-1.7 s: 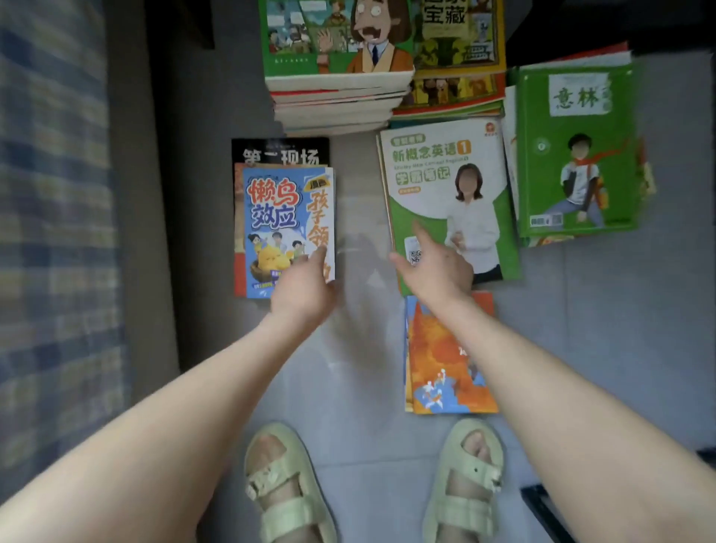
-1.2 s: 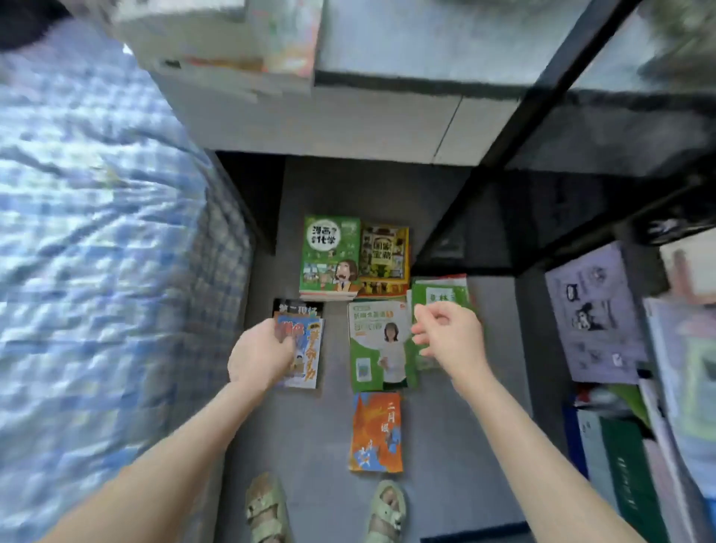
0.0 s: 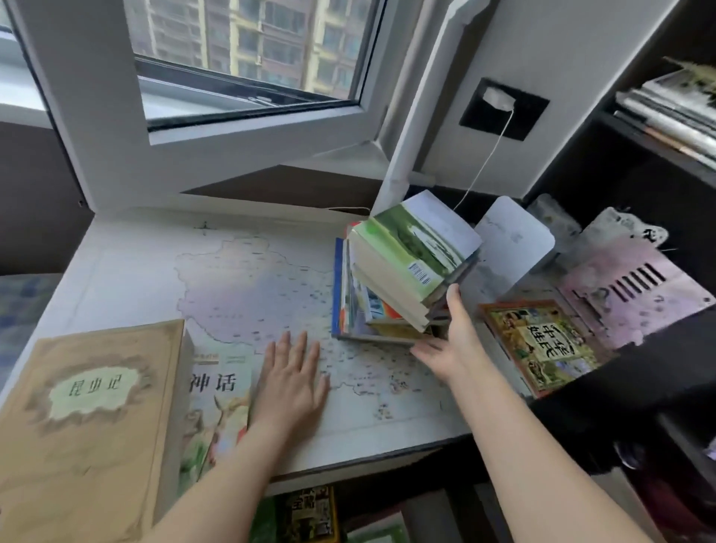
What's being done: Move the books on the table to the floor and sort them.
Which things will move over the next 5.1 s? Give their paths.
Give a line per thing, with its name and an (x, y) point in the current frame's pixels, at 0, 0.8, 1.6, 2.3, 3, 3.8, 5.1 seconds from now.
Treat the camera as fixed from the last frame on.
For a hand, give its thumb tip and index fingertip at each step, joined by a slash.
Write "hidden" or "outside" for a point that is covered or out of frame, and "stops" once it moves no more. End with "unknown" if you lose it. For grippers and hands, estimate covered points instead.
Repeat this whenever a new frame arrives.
red book with black-and-white photo (毛泽东故事): (454, 308) (454, 308) (454, 308) (401, 264) (398, 263) (411, 289) (458, 280)
teal book with boy and microscope (十万个为什么): hidden hidden (365, 275) (360, 270) (355, 269) (356, 252) (392, 257)
blue-bordered yellow book (中国神话): (338, 289) (338, 289) (338, 289) (322, 289) (315, 293) (305, 326) (390, 365)
green and white book with boats (青铜葵花): (416, 244) (409, 315) (349, 446) (351, 450) (355, 446) (349, 453) (344, 443)
left hand: (330, 368)/(314, 328) (303, 338)/(302, 329) (349, 389)/(319, 380) (354, 391)/(319, 383) (348, 387)/(308, 354) (331, 349)/(332, 346) (384, 253)/(367, 272)
right hand: (444, 280)/(422, 310) (417, 347)/(391, 349) (427, 383)/(445, 389) (414, 286)/(416, 322) (405, 283)/(406, 299) (416, 320)/(426, 347) (458, 297)/(441, 295)

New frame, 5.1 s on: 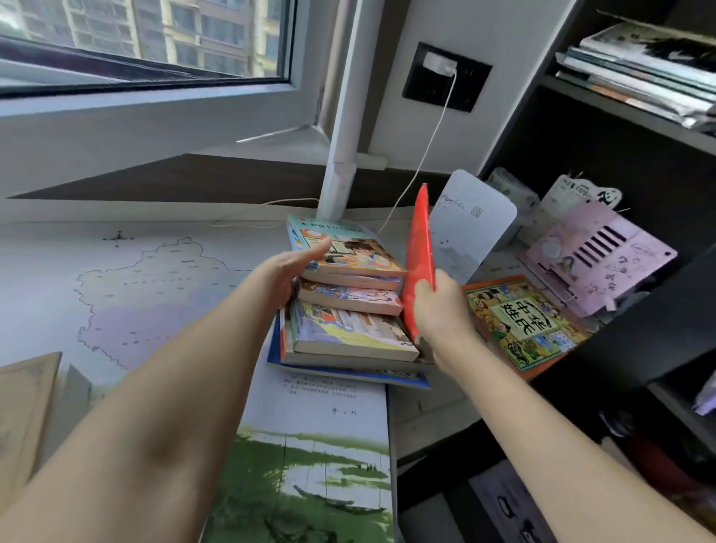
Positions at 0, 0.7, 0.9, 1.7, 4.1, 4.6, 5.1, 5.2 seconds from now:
red book with black-and-white photo (毛泽东故事): (420, 257) (466, 169) (509, 104) (356, 458) hidden outside outside outside
teal book with boy and microscope (十万个为什么): (345, 245) (326, 180) (338, 135) (345, 292) outside outside outside outside
blue book with phoenix (山海经): (349, 280) (347, 234) (337, 215) hidden hidden hidden hidden hidden
pink book with long-haired woman (世界经典神话传说): (349, 297) (350, 252) (347, 225) outside hidden hidden outside outside
book with alley painting (兄弟俩): (352, 331) (351, 304) (334, 325) outside hidden hidden outside outside
magazine with cyclist cover (意林): hidden hidden (347, 404) outside hidden outside outside outside
blue-bordered yellow book (中国神话): (347, 372) (307, 347) (292, 417) outside hidden hidden outside outside
left hand: (334, 240)/(319, 266) (336, 190)/(301, 196) (312, 158)/(308, 174) (288, 424)/(288, 431) unknown
right hand: (423, 278)/(404, 279) (488, 203)/(470, 198) (534, 153)/(511, 139) (356, 452)/(392, 418) unknown

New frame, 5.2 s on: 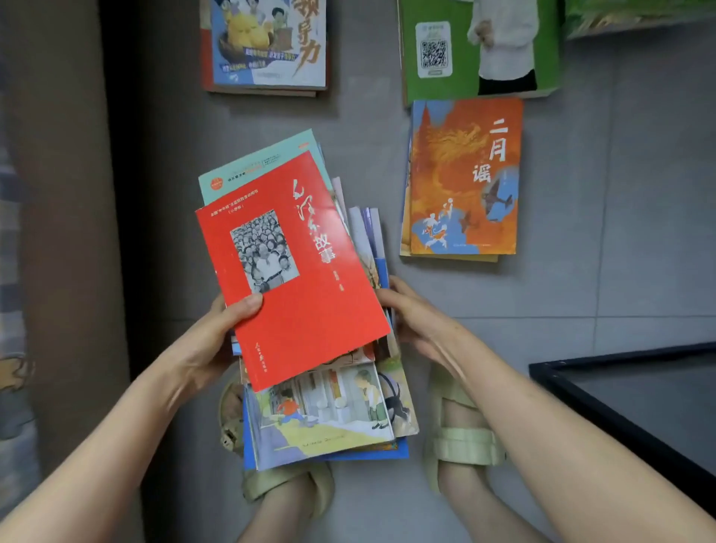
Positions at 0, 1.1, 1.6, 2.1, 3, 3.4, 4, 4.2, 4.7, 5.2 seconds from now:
red book with black-and-white photo (毛泽东故事): (292, 271) (330, 300) (379, 246) (585, 163) (531, 292) stops
teal book with boy and microscope (十万个为什么): (257, 166) (242, 263) (292, 282) (308, 266) (309, 257) (333, 271) (623, 161) (593, 191) (567, 199) (567, 199)
blue book with phoenix (山海经): hidden hidden (358, 332) (358, 332) (358, 332) (358, 332) (311, 284) (314, 285) (318, 305) (338, 285)
pink book with long-haired woman (世界经典神话传说): (347, 360) (299, 390) stops
blue-bordered yellow book (中国神话): (364, 452) hidden hidden hidden hidden hidden (391, 303) stops
left hand: (264, 320)/(271, 287) (306, 283)/(268, 256) (316, 270)/(244, 176) (302, 265)/(272, 218) (270, 217)/(260, 211) (269, 153)/(290, 181) (297, 237)/(284, 213) (301, 238)/(291, 213) (302, 241)/(287, 221) (324, 168)/(316, 160)
right hand: (357, 293)/(370, 275) (351, 233)/(373, 228) (419, 176)/(419, 171) (629, 136)/(630, 124) (339, 241)/(354, 215) (364, 251)/(366, 221) (653, 181)/(650, 158) (621, 206)/(616, 190) (405, 173)/(415, 192) (382, 223)/(381, 204)

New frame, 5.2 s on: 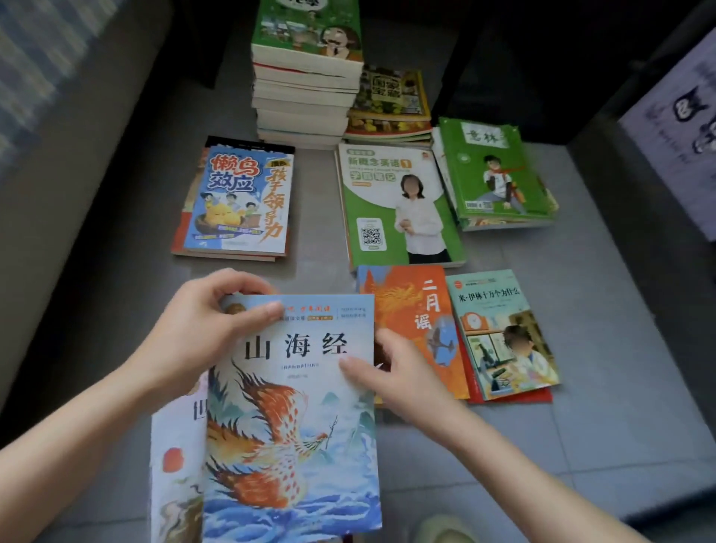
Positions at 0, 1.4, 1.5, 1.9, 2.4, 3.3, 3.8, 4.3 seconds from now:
blue book with phoenix (山海经): (291, 414) (493, 322) stops
pink book with long-haired woman (世界经典神话传说): (179, 465) (271, 437) (290, 421) (396, 327) (525, 330) stops
book with alley painting (兄弟俩): hidden (167, 517) (167, 517) (167, 517) (167, 517) (282, 504) (328, 355) (422, 333)
magazine with cyclist cover (意林): hidden hidden hidden (262, 411) (262, 411) (175, 498) (231, 475) (231, 475)
left hand: (284, 301)/(276, 295) (215, 328)/(213, 348) (221, 316)/(224, 333) (270, 283)/(278, 289) (244, 364)/(235, 386) (201, 405)/(191, 405) (306, 312)/(300, 317) (224, 345)/(226, 344)
right hand: (338, 357)/(336, 339) (311, 376)/(307, 372) (323, 364)/(316, 355) (429, 290)/(421, 281) (557, 314)/(559, 313) (312, 450)/(323, 412) (380, 303)/(377, 288) (433, 289)/(440, 259)

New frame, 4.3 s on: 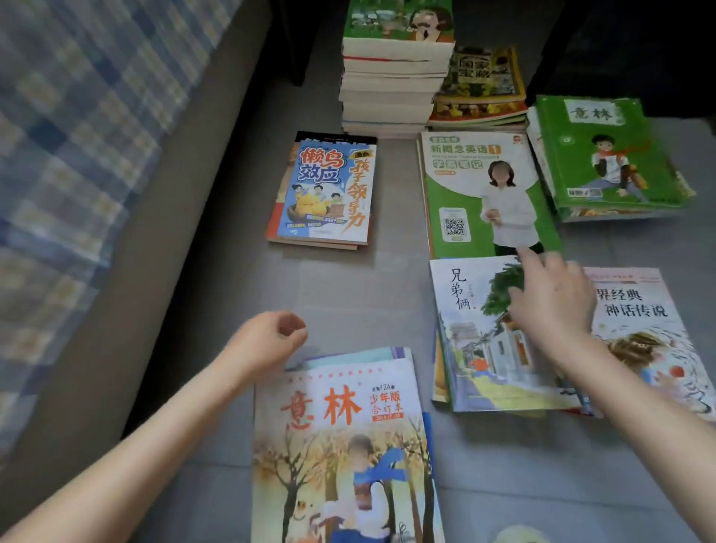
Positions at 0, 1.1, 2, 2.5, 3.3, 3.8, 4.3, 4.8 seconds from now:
book with alley painting (兄弟俩): (501, 334) (496, 319) stops
magazine with cyclist cover (意林): (341, 459) (431, 260) (608, 140) (605, 149) stops
blue-bordered yellow book (中国神话): (431, 459) (431, 459) (431, 459) (349, 519) (447, 182) (513, 125) (478, 80) (478, 80)
left hand: (305, 330)/(306, 329) (324, 148)/(333, 169) (343, 282)/(336, 287) (297, 440)/(274, 451) (396, 164)/(396, 165) (429, 156)/(430, 151) (368, 158)/(377, 151) (356, 252)/(358, 256)
right hand: (516, 288)/(525, 256) (499, 302)/(485, 282) (579, 177)/(585, 176) (393, 446)/(421, 429) (550, 159)/(519, 173) (571, 122)/(573, 103) (527, 133)/(531, 125) (422, 288)/(423, 292)

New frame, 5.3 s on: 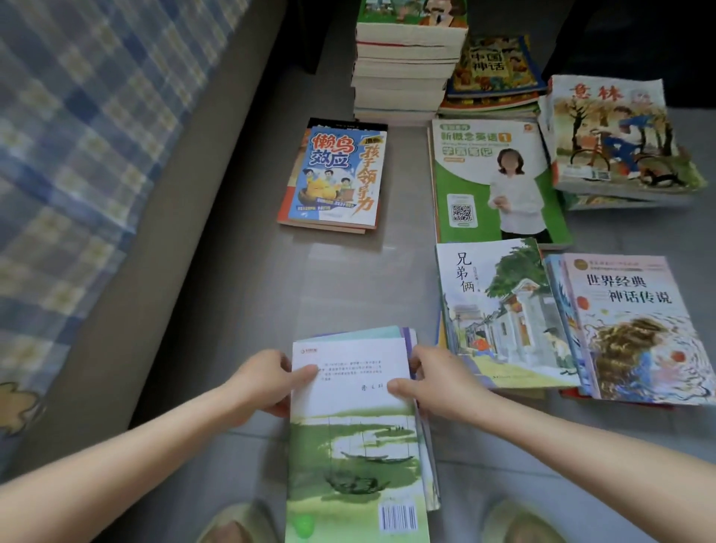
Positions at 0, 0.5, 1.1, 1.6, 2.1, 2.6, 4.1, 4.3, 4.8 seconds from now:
green and white book with boats (青铜葵花): (356, 442) (373, 379) (399, 320) (427, 322) (656, 281) (656, 326) (652, 298) (652, 298) hidden
teal and white book with children in red (红裳): (369, 334) (369, 334) (369, 334) (369, 334) (369, 334) (369, 334) (466, 312) (602, 284) (663, 324)
purple book: hidden hidden hidden hidden (419, 383) (419, 383) (419, 383) (419, 383) (371, 422)
left hand: (315, 368)/(295, 379) (365, 288)/(356, 307) (343, 287)/(335, 296) (359, 293)/(357, 292) (333, 283)/(338, 284) (308, 330)/(302, 330) (393, 331)/(390, 326) (377, 323)/(375, 325) (320, 382)/(317, 386)
right hand: (386, 380)/(406, 372) (318, 399)/(338, 329) (424, 320)/(409, 289) (440, 305)/(438, 280) (676, 270)/(662, 254) (663, 262)/(674, 255) (490, 258)/(472, 250) (636, 237)/(616, 224) (484, 275)/(476, 270)

